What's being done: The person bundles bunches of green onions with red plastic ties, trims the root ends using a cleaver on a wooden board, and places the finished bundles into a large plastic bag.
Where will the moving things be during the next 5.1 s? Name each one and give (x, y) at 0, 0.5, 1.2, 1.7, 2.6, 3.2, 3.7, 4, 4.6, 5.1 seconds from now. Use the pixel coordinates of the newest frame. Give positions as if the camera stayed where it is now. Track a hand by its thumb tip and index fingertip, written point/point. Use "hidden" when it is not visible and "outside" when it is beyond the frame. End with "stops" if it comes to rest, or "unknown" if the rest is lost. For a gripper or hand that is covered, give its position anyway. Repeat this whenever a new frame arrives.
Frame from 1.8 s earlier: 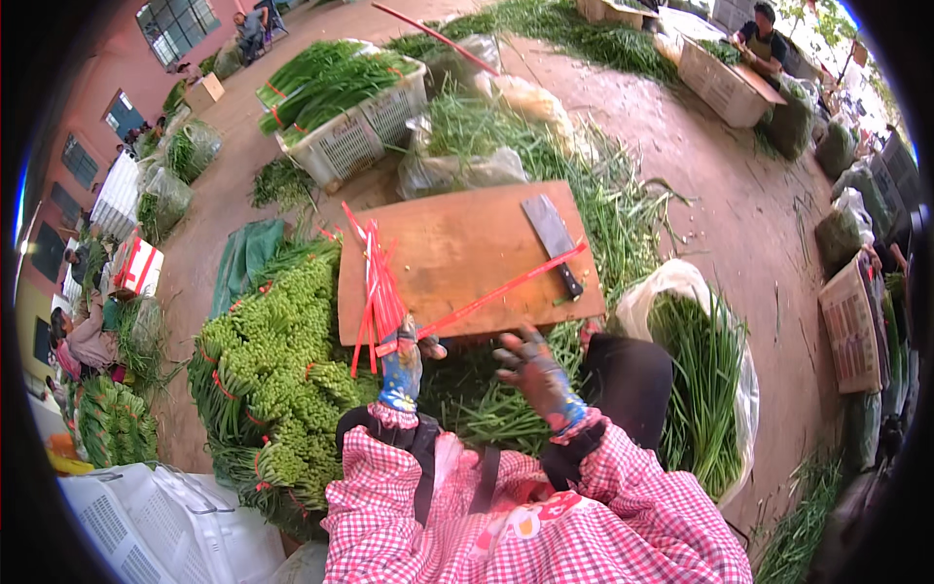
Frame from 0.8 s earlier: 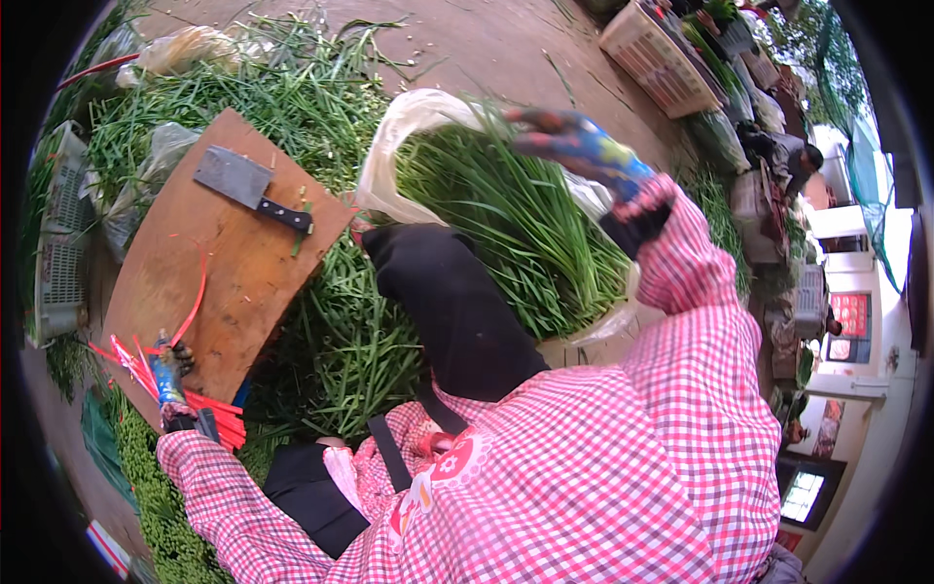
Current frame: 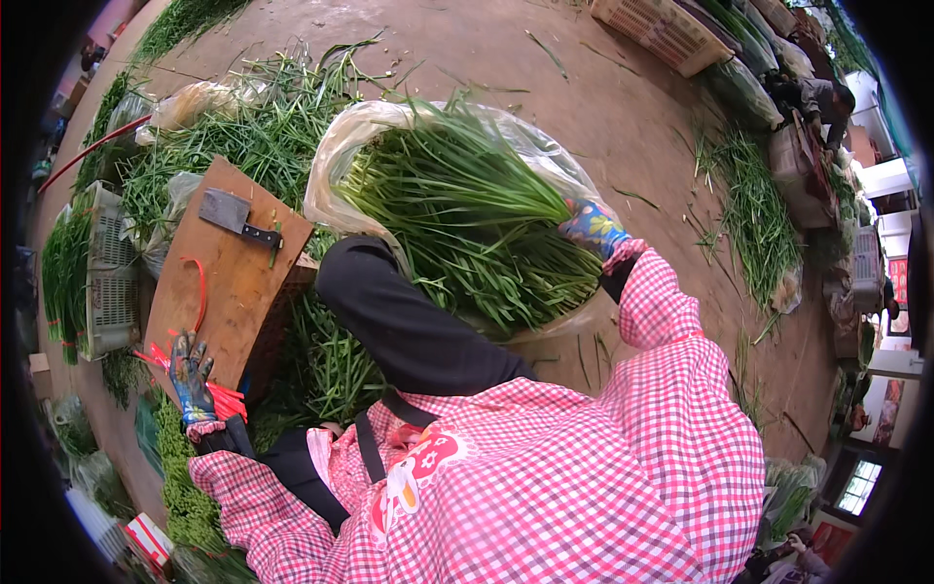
single red plastic tie: (203, 296) (203, 296) (203, 296) (203, 296) (213, 320) (225, 301) (215, 334) (180, 286) stops
small bunch of green onions: (489, 175) (529, 139) (132, 221) (188, 296) (183, 284) (173, 312) (182, 303) stops
large bunch of green onions: hidden hidden hidden hidden hidden hidden hidden (399, 233) (399, 233) (374, 226)
left hand: (177, 351)/(178, 332) (189, 378)/(185, 363) (199, 358)/(198, 360) (199, 328)/(201, 333) (187, 318)/(199, 317) (194, 338)/(202, 329) (202, 343)/(192, 341) (129, 376)/(123, 360) (329, 217)/(349, 206) (341, 241)/(339, 231)
right hand: (561, 227)/(561, 200) (590, 185)/(588, 192) (161, 278)/(159, 259) (228, 307)/(214, 285) (216, 307)/(219, 301) (225, 349)/(206, 310) (240, 346)/(235, 322) (414, 275)/(398, 254) (458, 237)/(461, 200) (400, 227)/(414, 187)

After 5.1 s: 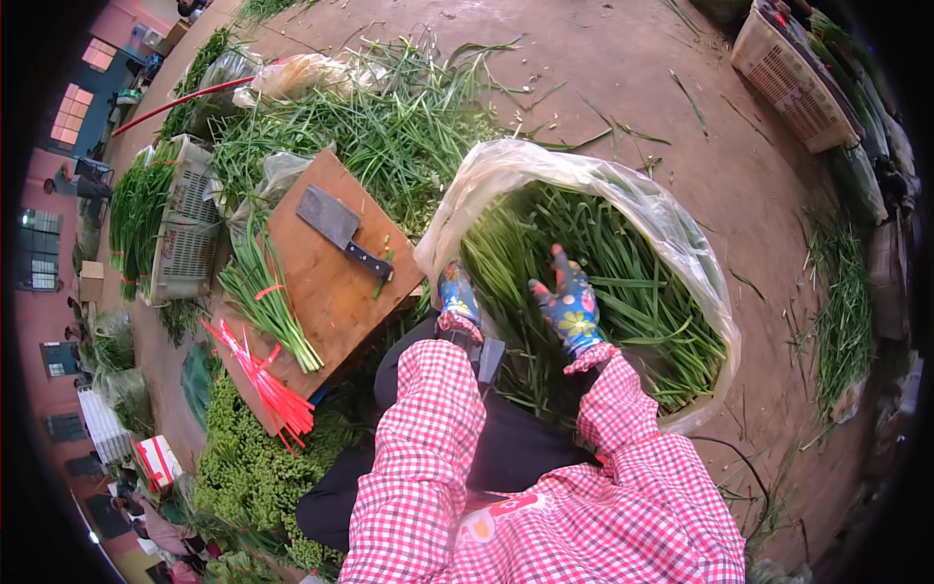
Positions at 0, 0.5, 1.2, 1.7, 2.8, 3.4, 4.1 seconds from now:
large bunch of green onions: (504, 277) (510, 267) (516, 260) (506, 293) (576, 322) (514, 301) (473, 372)
left hand: (457, 270)/(457, 256) (470, 264)/(456, 244) (498, 252)/(486, 237) (467, 273)/(477, 264) (481, 256)/(506, 245) (468, 294)/(483, 278) (337, 346)/(370, 280)
right hand: (531, 284)/(555, 244) (512, 294)/(541, 243) (527, 308)/(542, 260) (527, 352)/(515, 298) (540, 269)/(559, 215) (511, 240)/(517, 222) (485, 341)/(458, 327)

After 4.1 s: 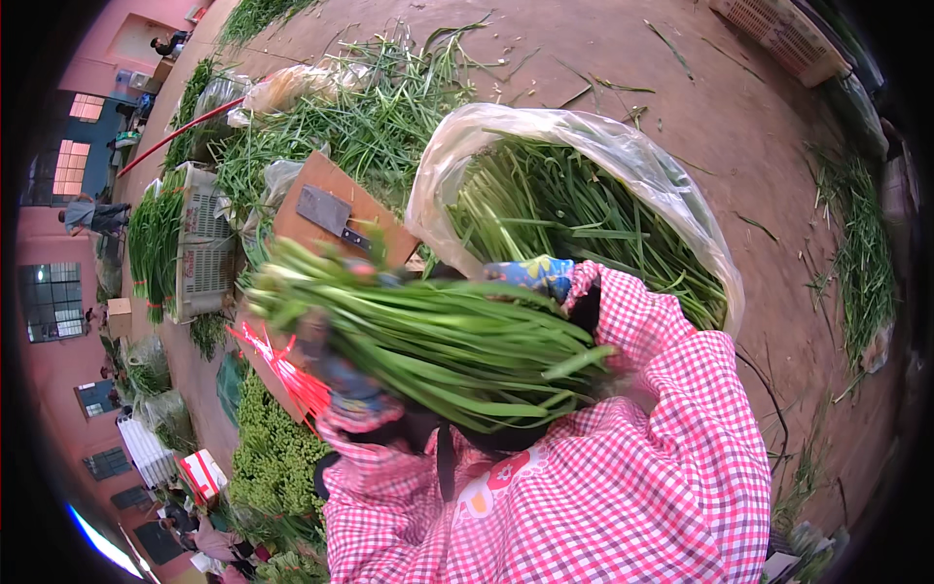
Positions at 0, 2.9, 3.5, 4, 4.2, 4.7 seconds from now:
large bunch of green onions: (430, 336) (205, 239) (229, 361) (263, 498) (267, 512) (278, 515)
left hand: (300, 325)/(321, 265) (239, 272)/(214, 245) (251, 371)/(238, 335) (225, 503)/(221, 479) (216, 536)/(213, 520) (236, 550)/(229, 533)
right hand: (465, 310)/(441, 301) (232, 261)/(223, 256) (248, 383)/(251, 377) (354, 431)/(335, 414) (371, 406)/(379, 401) (373, 422)/(321, 405)

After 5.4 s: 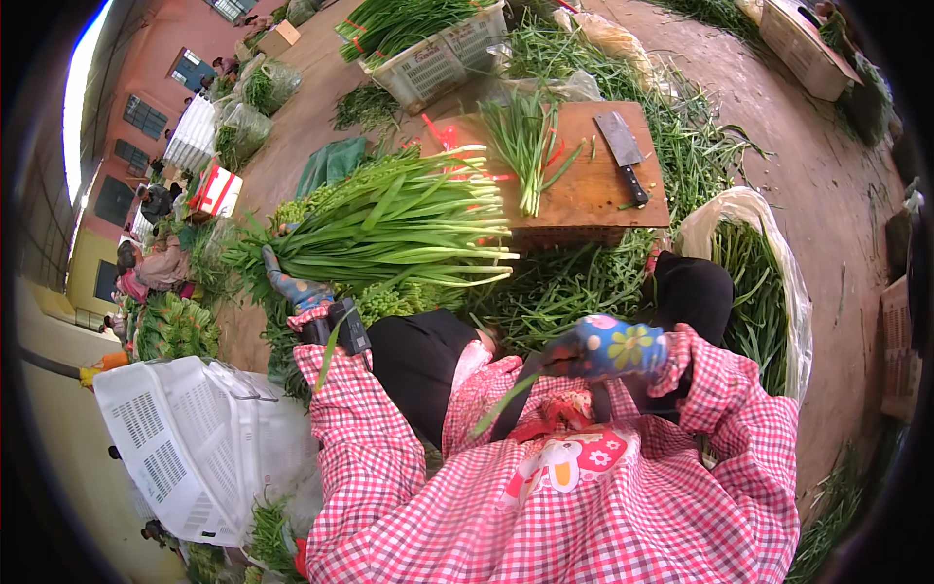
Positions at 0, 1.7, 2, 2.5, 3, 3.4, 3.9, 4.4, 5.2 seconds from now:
large bunch of green onions: (372, 226) (369, 210) (345, 200) (370, 211) (390, 258) (379, 261) (384, 264) (381, 269) (374, 264)
left hand: (266, 243)/(284, 222) (274, 192)/(296, 168) (306, 180)/(327, 154) (354, 189)/(371, 153) (274, 239)/(288, 215) (266, 248)/(280, 228) (270, 232)/(286, 214) (269, 231)/(287, 212) (265, 241)/(279, 223)
right hand: (563, 382)/(543, 362) (526, 248)/(516, 225) (516, 229)/(497, 228) (569, 221)/(534, 203) (586, 313)/(574, 318) (584, 291)/(578, 248) (560, 207)/(546, 207) (532, 281)/(536, 243) (602, 340)/(596, 341)

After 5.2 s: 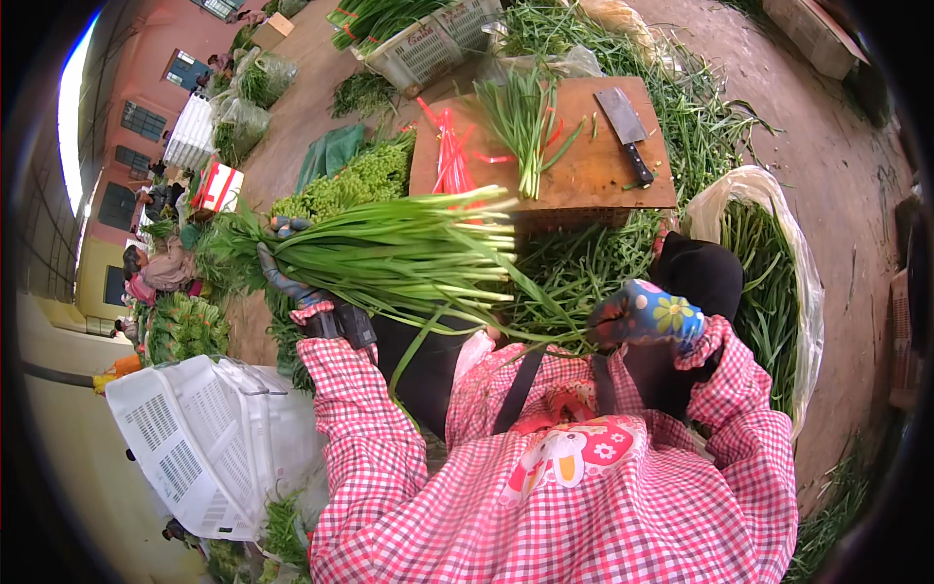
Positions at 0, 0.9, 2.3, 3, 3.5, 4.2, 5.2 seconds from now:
large bunch of green onions: (372, 255) (379, 270) (369, 300) (361, 259) (351, 229) (356, 212) hidden
left hand: (261, 239)/(274, 221) (263, 240)/(276, 216) (236, 283)/(239, 268) (207, 246)/(222, 222) (247, 254)/(270, 233) (244, 236)/(265, 211) unknown
right hand: (606, 329)/(600, 330) (510, 316)/(511, 316) (576, 265)/(560, 238) (508, 331)/(491, 338) (630, 325)/(615, 314) (562, 291)/(545, 290) (493, 285)/(470, 267)

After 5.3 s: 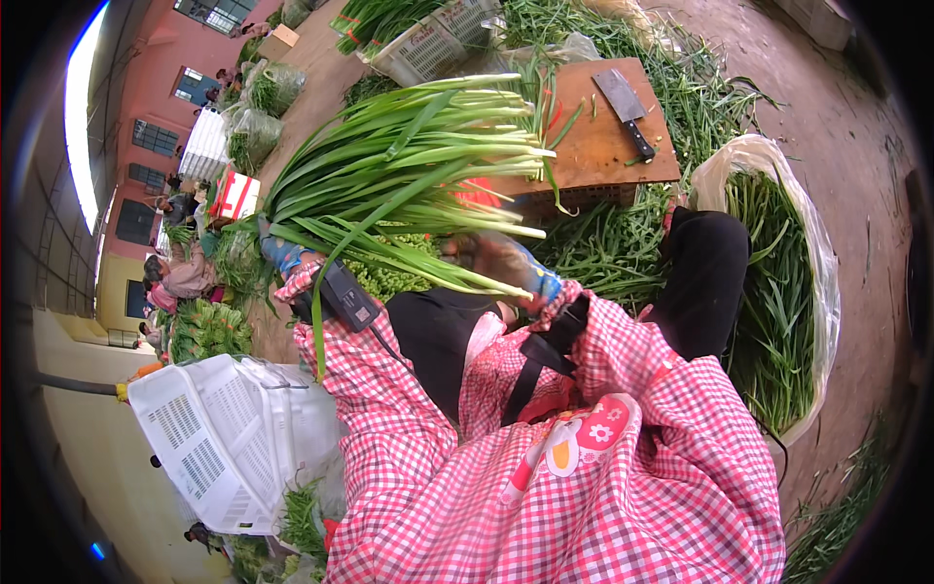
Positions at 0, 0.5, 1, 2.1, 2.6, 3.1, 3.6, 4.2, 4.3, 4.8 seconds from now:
large bunch of green onions: hidden (368, 182) (394, 182) (388, 224) (361, 217) (355, 224) (357, 237) (313, 248) (324, 251) (338, 245)
right hand: (490, 233)/(460, 225) (517, 262)/(497, 251) (553, 324)/(536, 323) (620, 260)/(609, 259) (623, 255)/(612, 255) (553, 234)/(536, 204) (522, 245)/(518, 254) (545, 101)/(540, 103) (543, 118)/(541, 121) (498, 3)/(489, 1)

